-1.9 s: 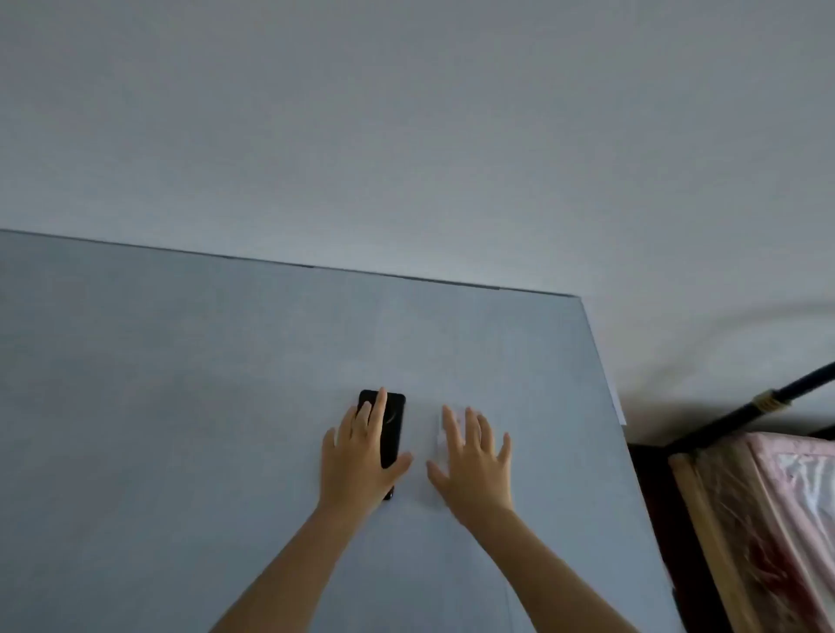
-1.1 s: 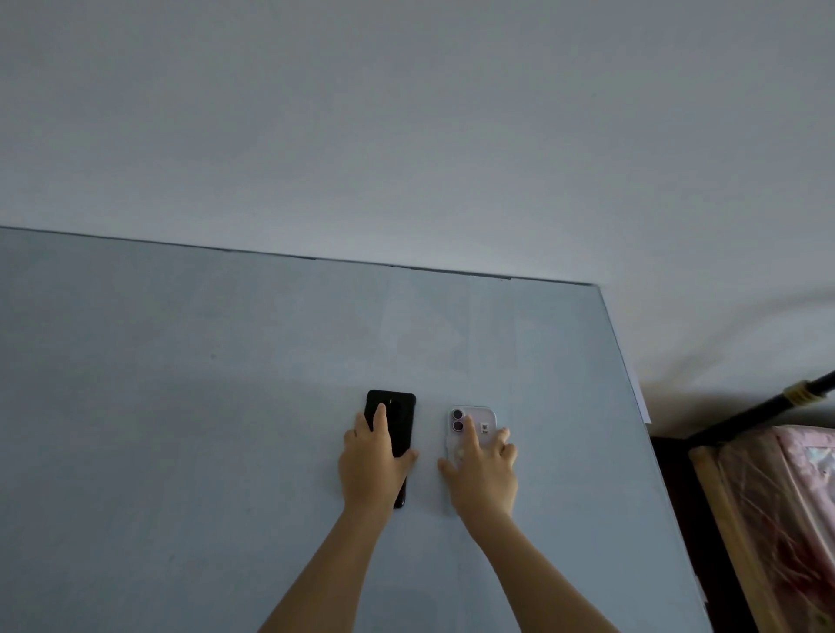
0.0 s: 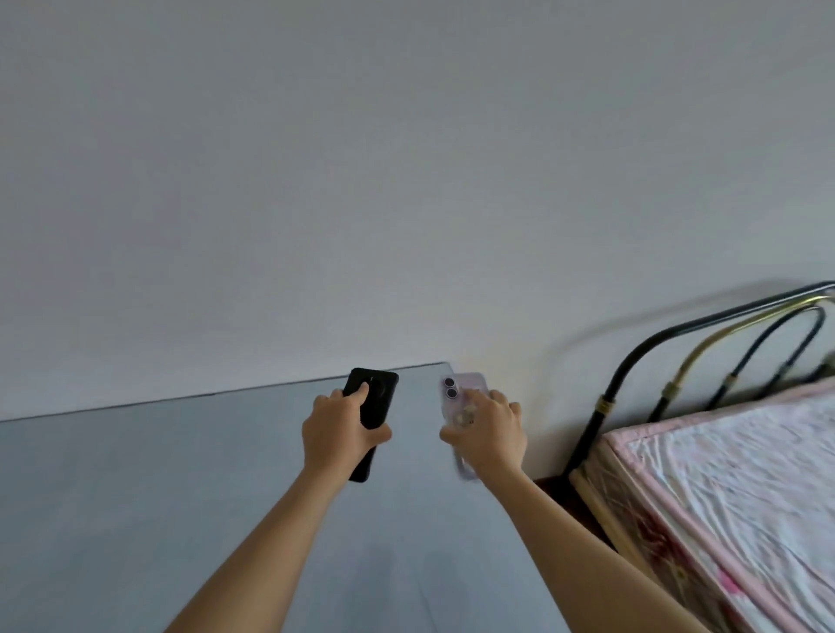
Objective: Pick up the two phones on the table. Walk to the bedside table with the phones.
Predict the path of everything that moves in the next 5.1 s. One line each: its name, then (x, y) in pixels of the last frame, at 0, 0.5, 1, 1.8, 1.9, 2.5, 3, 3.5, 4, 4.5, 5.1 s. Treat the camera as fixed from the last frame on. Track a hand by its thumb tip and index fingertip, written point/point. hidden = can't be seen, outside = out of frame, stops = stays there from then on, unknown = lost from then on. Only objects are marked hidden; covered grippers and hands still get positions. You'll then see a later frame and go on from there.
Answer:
black phone: (369, 415) (487, 460) outside hidden hidden hidden hidden hidden hidden hidden hidden
lilac phone in clear case: (465, 420) (637, 552) hidden hidden hidden hidden hidden hidden hidden hidden hidden
left hand: (385, 424)/(365, 378) (507, 477)/(496, 401) outside unknown
right hand: (447, 429)/(465, 392) (589, 506)/(639, 464) outside unknown

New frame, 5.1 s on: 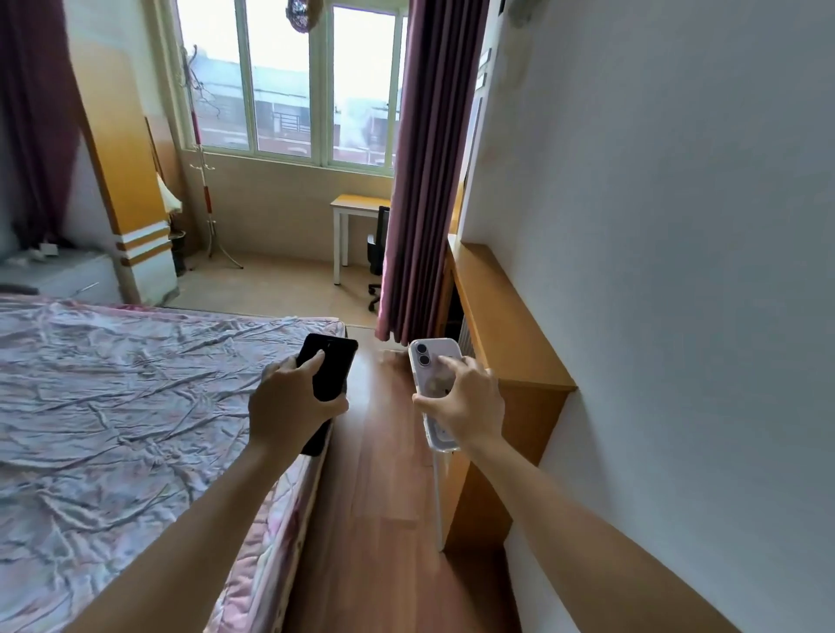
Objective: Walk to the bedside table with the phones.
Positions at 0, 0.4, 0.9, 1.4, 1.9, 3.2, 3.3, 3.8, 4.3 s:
black phone: (325, 384) (312, 311) (316, 260) (334, 228) (336, 216) (325, 201) (320, 200) (287, 197) (245, 196)
lilac phone in clear case: (437, 390) (392, 318) (383, 261) (387, 227) (382, 215) (359, 193) (352, 192) (313, 188) (265, 187)
left hand: (341, 399)/(321, 353) (324, 322)/(310, 289) (324, 267)/(316, 246) (340, 235)/(332, 217) (343, 221)/(334, 207) (331, 203)/(319, 194) (326, 202)/(314, 194) (293, 198)/(279, 191) (253, 197)/(237, 192)
right hand: (413, 394)/(440, 351) (373, 320)/(394, 294) (368, 260)/(387, 243) (377, 227)/(389, 215) (374, 216)/(382, 205) (355, 195)/(354, 189) (348, 194)/(347, 188) (309, 189)/(306, 184) (263, 188)/(257, 183)

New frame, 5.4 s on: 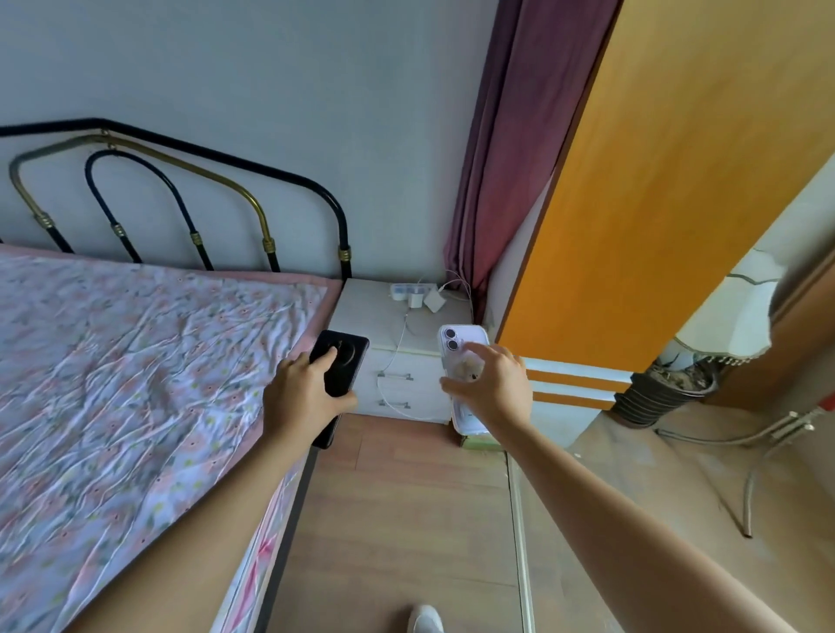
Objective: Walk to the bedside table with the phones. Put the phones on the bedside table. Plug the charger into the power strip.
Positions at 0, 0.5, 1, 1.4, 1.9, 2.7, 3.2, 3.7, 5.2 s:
black phone: (335, 378) (337, 312) (352, 281) (356, 286) (360, 306) (357, 306) stops
lilac phone in clear case: (466, 376) (434, 281) (417, 255) (412, 264) (396, 299) (383, 308) stops
white charging cable: (388, 372) (388, 372) (388, 372) (388, 372) (388, 372) (388, 372) (388, 372) (412, 359) (356, 334)
left hand: (351, 396)/(332, 350) (353, 321)/(333, 292) (362, 282)/(348, 266) (366, 285)/(353, 270) (369, 304)/(356, 294) (366, 307)/(348, 292) (369, 313)/(350, 298) (363, 313)/(346, 302) (352, 311)/(353, 313)
right hand: (441, 379)/(459, 344) (418, 291)/(426, 265) (404, 262)/(412, 247) (401, 271)/(415, 260) (385, 305)/(402, 293) (374, 315)/(393, 303) (370, 313)/(391, 304) (403, 315)/(408, 317) (387, 299)/(399, 295)

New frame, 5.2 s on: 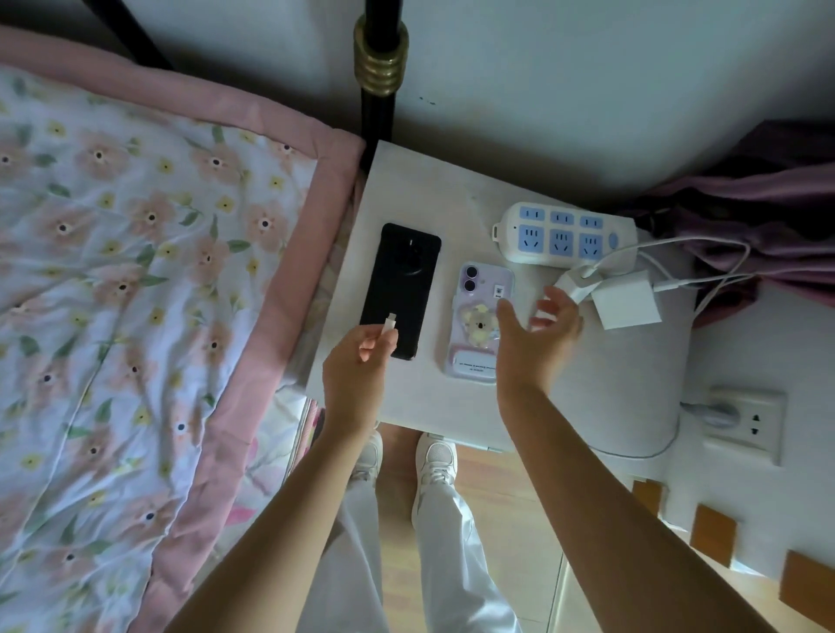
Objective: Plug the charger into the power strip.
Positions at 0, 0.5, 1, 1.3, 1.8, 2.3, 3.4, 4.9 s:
small white charger: (575, 285) (569, 279) (565, 218) (565, 223) (560, 225) (555, 216) (538, 235) (538, 235)
large white charger: (626, 300) (626, 300) (626, 300) (626, 300) (626, 300) (626, 300) (626, 300) (634, 211)
white charging cable: (389, 326) (445, 247) (478, 225) (485, 224) (479, 223) (479, 224) (500, 223) (500, 213)
left hand: (390, 327)/(392, 333) (444, 249)/(445, 261) (509, 230)/(489, 235) (514, 223)/(495, 239) (515, 223)/(494, 232) (516, 222)/(491, 235) (517, 216)/(514, 243) (524, 208)/(522, 208)
right hand: (502, 301)/(541, 288) (550, 266)/(579, 256) (552, 184)/(571, 215) (555, 179)/(566, 213) (546, 196)/(567, 223) (543, 197)/(573, 214) (546, 273)/(558, 259) (629, 200)/(638, 213)

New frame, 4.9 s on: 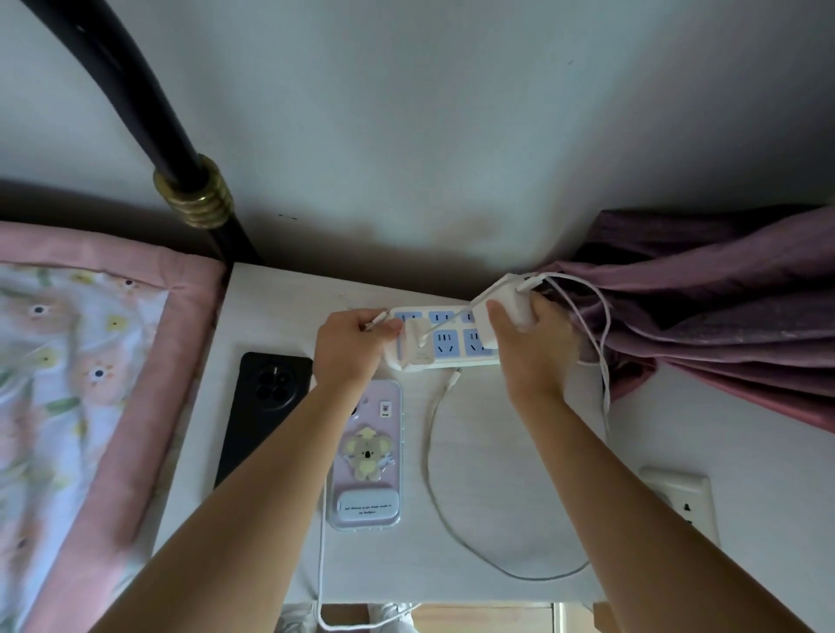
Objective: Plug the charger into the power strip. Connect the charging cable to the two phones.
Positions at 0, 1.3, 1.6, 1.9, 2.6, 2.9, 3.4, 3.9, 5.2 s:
black phone: (262, 416) (262, 416) (262, 416) (262, 416) (277, 430) (280, 393) (272, 394) (277, 370) (267, 405)
large white charger: (504, 308) (489, 307) (488, 316) stops
white charging cable: (376, 321) (369, 345) (289, 567) (235, 463) (196, 585) (187, 492) (200, 477) (221, 481) outside
left hand: (396, 315)/(398, 314) (386, 335)/(385, 335) (326, 376)/(341, 403) (260, 446)/(259, 455) (221, 469)/(237, 460) (218, 478)/(235, 498) (224, 466)/(225, 520) (239, 468)/(253, 511) (248, 440)/(242, 414)
right hand: (496, 298)/(512, 307) (474, 312)/(498, 309) (461, 336)/(491, 330) (390, 430)/(399, 407) (279, 437)/(286, 448) (283, 397)/(291, 409) (271, 402)/(283, 398) (284, 381)/(287, 382) (284, 449)/(310, 399)

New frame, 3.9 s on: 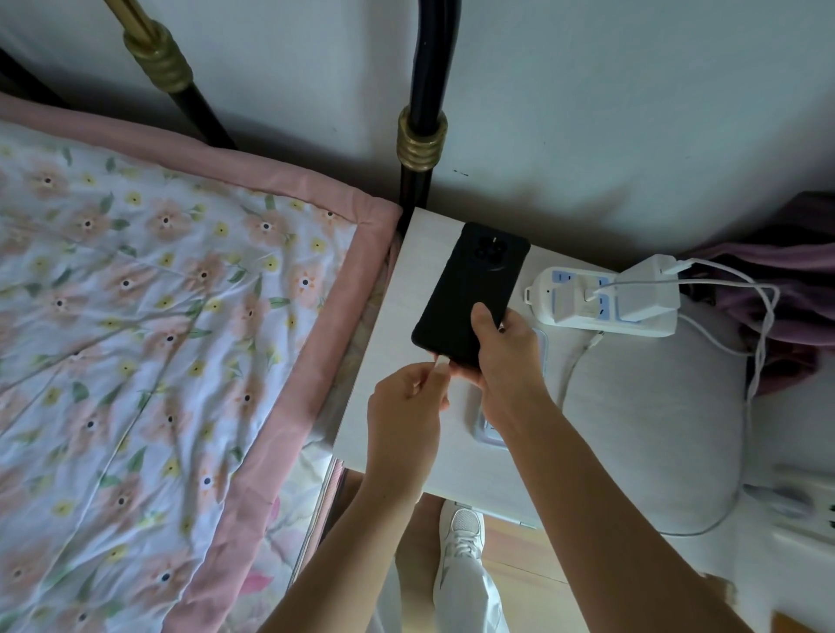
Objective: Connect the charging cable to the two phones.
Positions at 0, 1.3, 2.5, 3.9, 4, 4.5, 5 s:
black phone: (470, 295) (443, 327) (440, 319) stops
lilac phone in clear case: (491, 418) (491, 418) (491, 418) (491, 310) (492, 309) (497, 311) (502, 316)
white charging cable: (441, 365) (468, 509) stops
off-white charging cable: (691, 532) (691, 532) (611, 475) (625, 456) (616, 452) (606, 447) (602, 448)
left hand: (443, 363)/(450, 399) (424, 353)/(419, 332) (506, 389)/(488, 341) (481, 291)/(490, 295) (481, 291)/(491, 295) (485, 291)/(495, 294) (491, 293)/(501, 298)
right hand: (479, 303)/(480, 305) (447, 367)/(469, 333) (582, 344)/(584, 350) (545, 381)/(534, 395) (533, 382)/(521, 394) (532, 382)/(517, 396) (531, 380)/(515, 398)

